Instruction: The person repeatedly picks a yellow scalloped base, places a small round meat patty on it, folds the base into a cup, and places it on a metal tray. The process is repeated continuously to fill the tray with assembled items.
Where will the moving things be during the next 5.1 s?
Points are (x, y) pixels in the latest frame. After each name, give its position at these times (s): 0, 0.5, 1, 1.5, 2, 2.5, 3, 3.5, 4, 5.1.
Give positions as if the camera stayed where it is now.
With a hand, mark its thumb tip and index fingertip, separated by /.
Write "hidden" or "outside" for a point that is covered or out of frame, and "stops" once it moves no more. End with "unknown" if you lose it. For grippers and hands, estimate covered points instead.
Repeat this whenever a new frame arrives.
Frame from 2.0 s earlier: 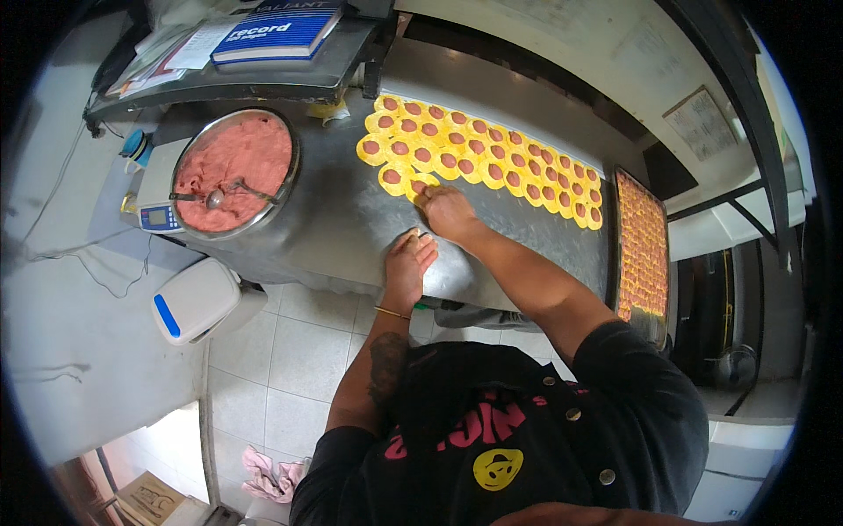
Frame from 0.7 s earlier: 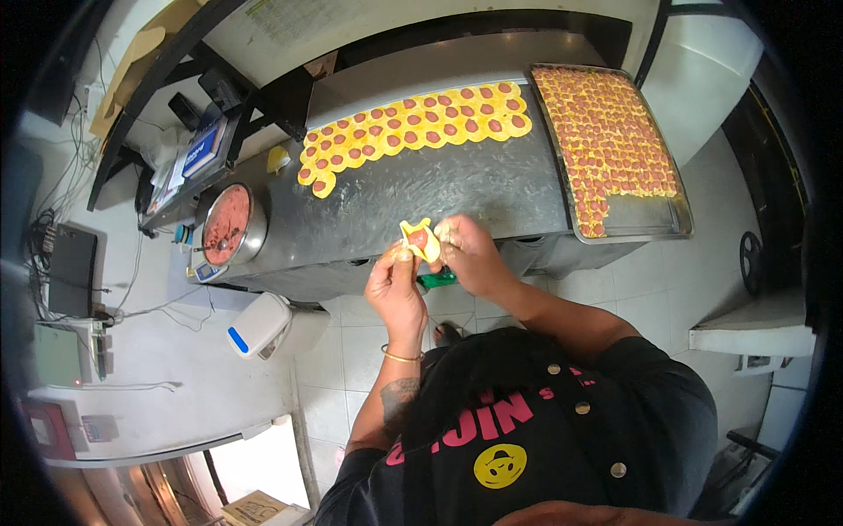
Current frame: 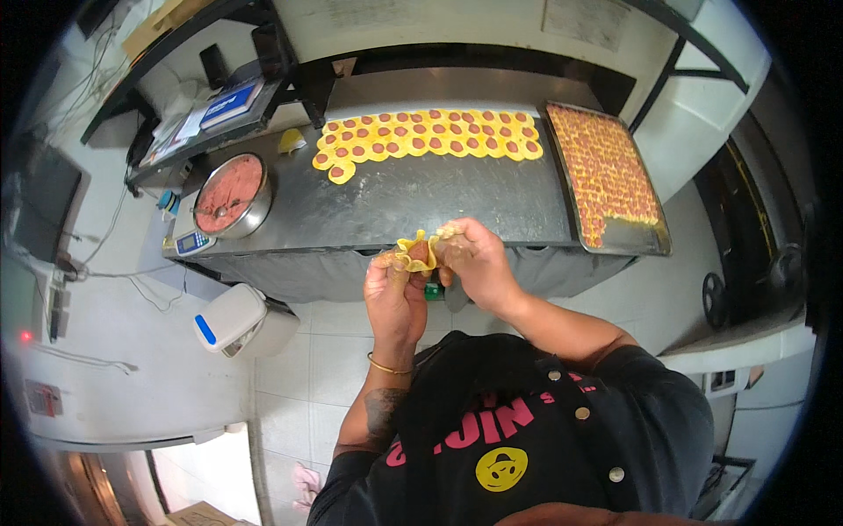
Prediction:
yellow wrapper with meat filling: (418, 252) (391, 234) (413, 225) (435, 242) (521, 252) (590, 259) (603, 242) (595, 242) (592, 246) hidden
left hand: (403, 258)/(403, 252) (376, 243)/(374, 233) (397, 230)/(402, 218) (431, 251)/(438, 237) (494, 247)/(513, 244) (564, 235)/(576, 246) (563, 233)/(555, 233) (522, 258)/(519, 254) (505, 249)/(504, 244) (341, 221)/(348, 215)
right hand: (439, 248)/(436, 246) (409, 252)/(418, 248) (394, 241)/(422, 188) (416, 248)/(433, 219) (505, 251)/(517, 236) (593, 263)/(596, 249) (604, 248)/(604, 243) (594, 248)/(597, 242) (599, 253)/(600, 248) (362, 183)/(363, 181)

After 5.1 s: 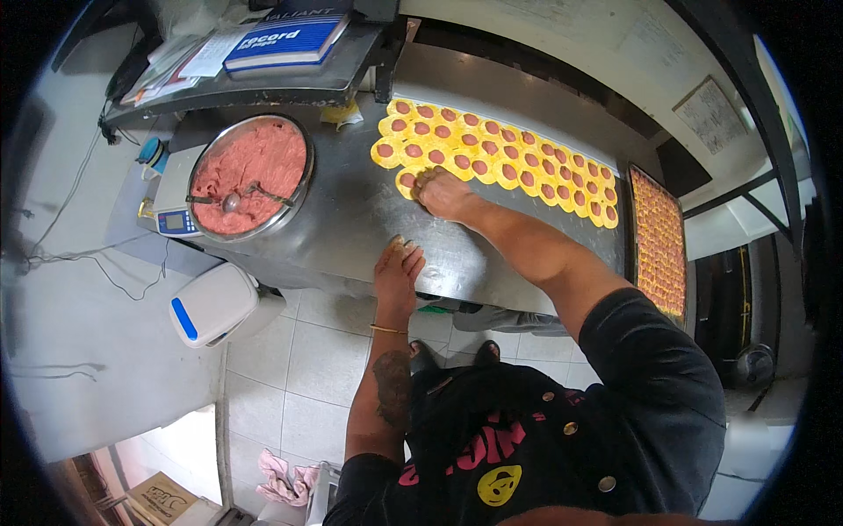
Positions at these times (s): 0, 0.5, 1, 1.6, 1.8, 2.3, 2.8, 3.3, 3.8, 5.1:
yellow wrapper with meat filling: (411, 181) (427, 248) (551, 308) (625, 376) (626, 397) (570, 462) (510, 499) (576, 475) (623, 421) (666, 330)
left hand: (399, 247)/(405, 237) (421, 250)/(420, 235) (526, 301)/(526, 285) (605, 377)/(607, 364) (604, 397)/(610, 388) (535, 443)/(536, 434) (480, 471)/(480, 465) (545, 442)/(555, 424) (591, 409)/(597, 397) (646, 347)/(643, 327)
right hand: (426, 196)/(425, 191) (436, 267)/(433, 253) (544, 301)/(534, 285) (619, 382)/(620, 365) (623, 392)/(619, 381) (558, 447)/(565, 430) (505, 469)/(514, 459) (529, 467)/(574, 404) (590, 412)/(606, 383) (647, 335)/(647, 327)

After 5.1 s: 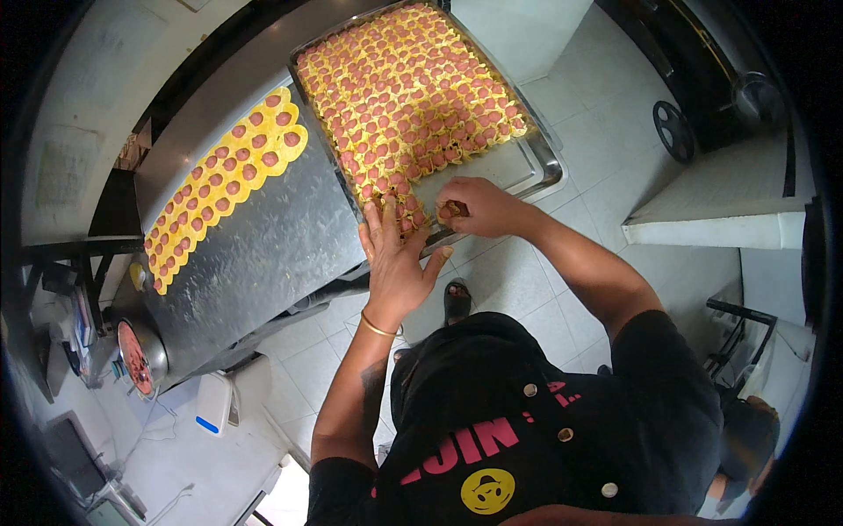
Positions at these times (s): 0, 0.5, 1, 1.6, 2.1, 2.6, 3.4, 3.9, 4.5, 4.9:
yellow wrapper with meat filling: (292, 138) (292, 138) (292, 138) (292, 138) (292, 138) (292, 138) (301, 143) (301, 144) (309, 237) (320, 285)
left hand: (445, 253)/(425, 226) (447, 254)/(423, 222) (405, 282)/(376, 258) (373, 274)/(354, 252) (334, 245)/(320, 226) (346, 287)/(326, 275) (300, 240)/(305, 234) (310, 232)/(319, 225) (321, 254)/(325, 241) (308, 282)/(311, 263)
right hand: (454, 222)/(447, 212) (450, 219)/(433, 208) (448, 218)/(442, 216) (457, 225)/(456, 228) (456, 226)/(449, 223) (437, 215)/(424, 202) (315, 162)/(315, 151) (316, 161)/(316, 147) (325, 240)/(322, 226) (358, 281)/(349, 269)

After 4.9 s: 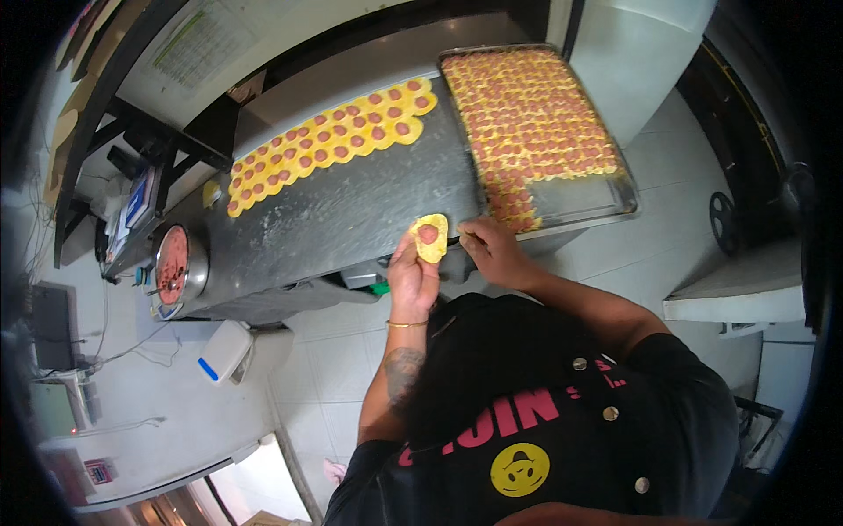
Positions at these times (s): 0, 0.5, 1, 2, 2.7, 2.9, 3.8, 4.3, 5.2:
yellow wrapper with meat filling: (428, 237) (448, 224) (369, 246) (318, 206) (353, 205) (407, 180) (564, 199) (557, 193) (536, 191)
left hand: (413, 234)/(420, 219) (425, 232)/(431, 222) (365, 250)/(367, 234) (336, 213)/(334, 198) (358, 204)/(361, 191) (407, 192)/(415, 174) (523, 202)/(543, 201) (508, 193)/(529, 191) (442, 229)/(446, 221)
right hand: (461, 245)/(456, 233) (454, 214)/(447, 203) (393, 243)/(387, 233) (348, 223)/(352, 212) (348, 218)/(354, 151) (388, 191)/(399, 154) (540, 217)/(551, 206) (547, 225)/(554, 194) (533, 204)/(539, 199)

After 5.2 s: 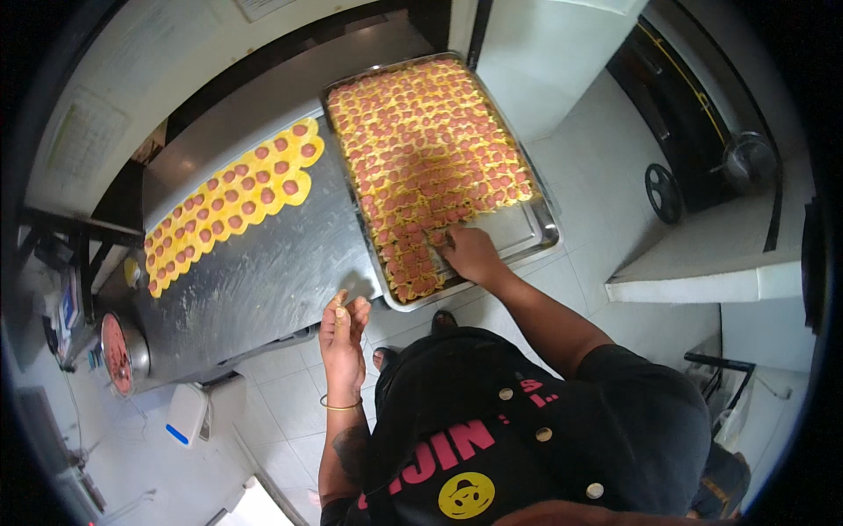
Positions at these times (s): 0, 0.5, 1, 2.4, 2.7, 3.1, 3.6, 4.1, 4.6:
yellow wrapper with meat filling: (292, 187) (292, 187) (292, 187) (275, 283) (284, 340) (252, 358) (184, 374) (216, 354) (273, 352)
left hand: (340, 308)/(346, 292) (322, 322)/(327, 309) (278, 282)/(284, 274) (267, 294)/(271, 281) (275, 337)/(270, 324) (245, 356)/(239, 341) (194, 373)/(184, 364) (217, 347)/(218, 328) (286, 349)/(290, 338)
right hand: (442, 246)/(449, 238) (443, 243)/(449, 237) (335, 222)/(333, 215) (295, 276)/(289, 264) (302, 330)/(292, 324) (276, 357)/(274, 343) (205, 391)/(207, 375) (198, 359)/(193, 312) (262, 354)/(268, 307)

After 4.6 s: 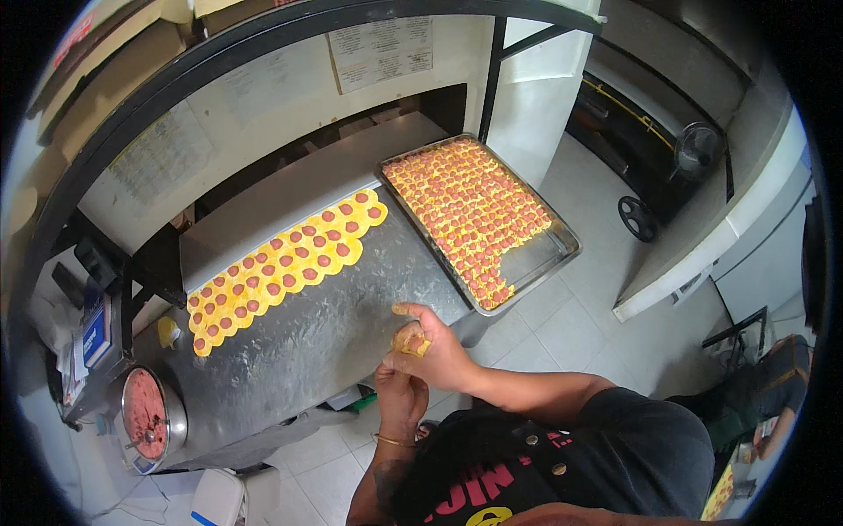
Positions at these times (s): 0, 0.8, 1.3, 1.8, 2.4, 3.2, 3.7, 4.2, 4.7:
yellow wrapper with meat filling: (412, 343) (518, 282) (505, 271) (499, 275) hidden hidden hidden hidden hidden
yellow wrapper with meat filling: (375, 212) (375, 212) (375, 212) (375, 212) (375, 212) (376, 218) (383, 237) (394, 292) (401, 330)
left hand: (410, 354)/(412, 343) (473, 293)/(494, 287) (465, 282)/(459, 280) (438, 327)/(427, 319) (400, 326)/(392, 318) (377, 270)/(386, 269) (390, 295)/(396, 293) (408, 337)/(411, 331) (400, 337)/(402, 326)
right hand: (390, 359)/(395, 311) (516, 305)/(510, 280) (504, 281)/(503, 275) (503, 287)/(501, 276) (504, 276)/(498, 263) (384, 236)/(384, 229) (391, 258)/(388, 251) (405, 311)/(401, 305) (414, 344)/(410, 335)

